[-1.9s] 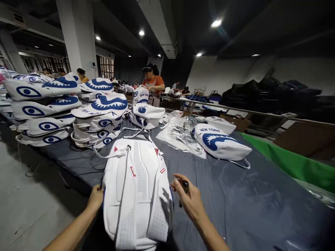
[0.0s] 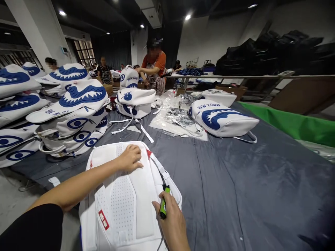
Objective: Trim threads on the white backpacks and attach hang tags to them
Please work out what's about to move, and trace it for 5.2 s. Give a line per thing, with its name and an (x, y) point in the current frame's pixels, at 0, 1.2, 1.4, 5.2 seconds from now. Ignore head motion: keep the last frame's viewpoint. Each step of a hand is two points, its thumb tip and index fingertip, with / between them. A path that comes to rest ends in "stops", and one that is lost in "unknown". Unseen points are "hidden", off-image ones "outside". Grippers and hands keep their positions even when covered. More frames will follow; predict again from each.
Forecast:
white backpack with red labels: (128, 199) (127, 165) (146, 163) (146, 163)
green thread trimmer pen: (164, 202) outside outside hidden
left hand: (143, 165)/(138, 161) (156, 135)/(148, 139) (235, 171)/(222, 164) unknown
right hand: (157, 199)/(160, 197) outside outside (178, 115)/(184, 115)

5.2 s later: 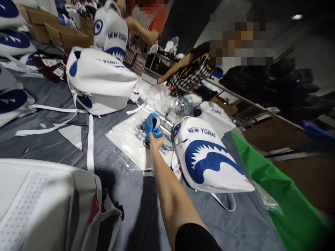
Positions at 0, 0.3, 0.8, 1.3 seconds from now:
right hand: (151, 131)/(160, 132) (154, 167)/(158, 158) unknown

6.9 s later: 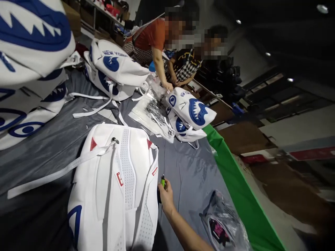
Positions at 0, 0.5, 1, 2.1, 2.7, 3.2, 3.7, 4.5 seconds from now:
white backpack with red labels: (115, 188) (115, 188) (114, 224) (118, 241) (118, 235) (112, 231) (114, 233) (117, 235)
green thread trimmer pen: (163, 183) (173, 224) outside outside outside outside outside outside
right hand: (159, 182)/(161, 179) (176, 222)/(173, 205) outside outside outside outside/(163, 246) (166, 249)/(162, 243) (166, 248)/(160, 243)

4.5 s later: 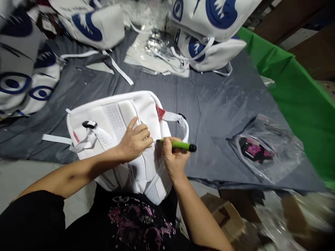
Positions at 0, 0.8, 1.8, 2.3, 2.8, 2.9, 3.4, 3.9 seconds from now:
white backpack with red labels: (126, 143) (136, 194) (158, 198) (154, 178) (151, 170) (150, 170) (149, 166) (147, 164)
green thread trimmer pen: (178, 145) (205, 210) (167, 201) (170, 176) (167, 166) (165, 164) (167, 160) (162, 159)
left hand: (153, 143)/(150, 142) (165, 206)/(151, 185) (147, 151)/(166, 125) (152, 147)/(165, 128) (157, 146)/(166, 126) (157, 145)/(165, 127) (154, 144)/(165, 124) (153, 144)/(164, 125)
right hand: (165, 140)/(163, 142) (161, 193)/(164, 165) (157, 188)/(153, 189) (160, 174)/(162, 162) (159, 167)/(154, 157) (160, 164)/(154, 156) (160, 160)/(154, 154) (155, 157)/(152, 153)

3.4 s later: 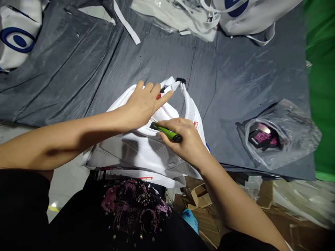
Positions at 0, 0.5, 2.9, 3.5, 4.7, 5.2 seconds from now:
white backpack with red labels: (147, 138) (145, 136) (174, 148) (160, 149) (152, 143) (157, 150)
green thread trimmer pen: (167, 132) (162, 131) (132, 147) (134, 138) (127, 129) (129, 132)
left hand: (155, 115)/(172, 91) (154, 116)/(170, 92) (146, 146)/(192, 107) (113, 116)/(129, 76) (115, 113)/(129, 82) unknown
right hand: (159, 132)/(154, 126) (154, 129)/(151, 125) (131, 144)/(128, 141) (128, 136)/(125, 130) (121, 131)/(116, 124) unknown

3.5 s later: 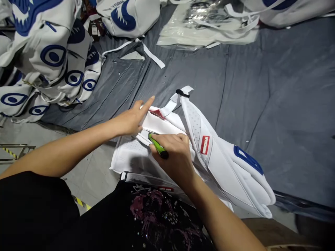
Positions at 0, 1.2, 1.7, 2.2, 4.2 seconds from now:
white backpack with red labels: (186, 160) (178, 153) (185, 163) (192, 172) hidden
green thread trimmer pen: (158, 146) (152, 138) (154, 141) (155, 144) hidden
right hand: (152, 143)/(150, 138) (147, 139)/(143, 133) unknown

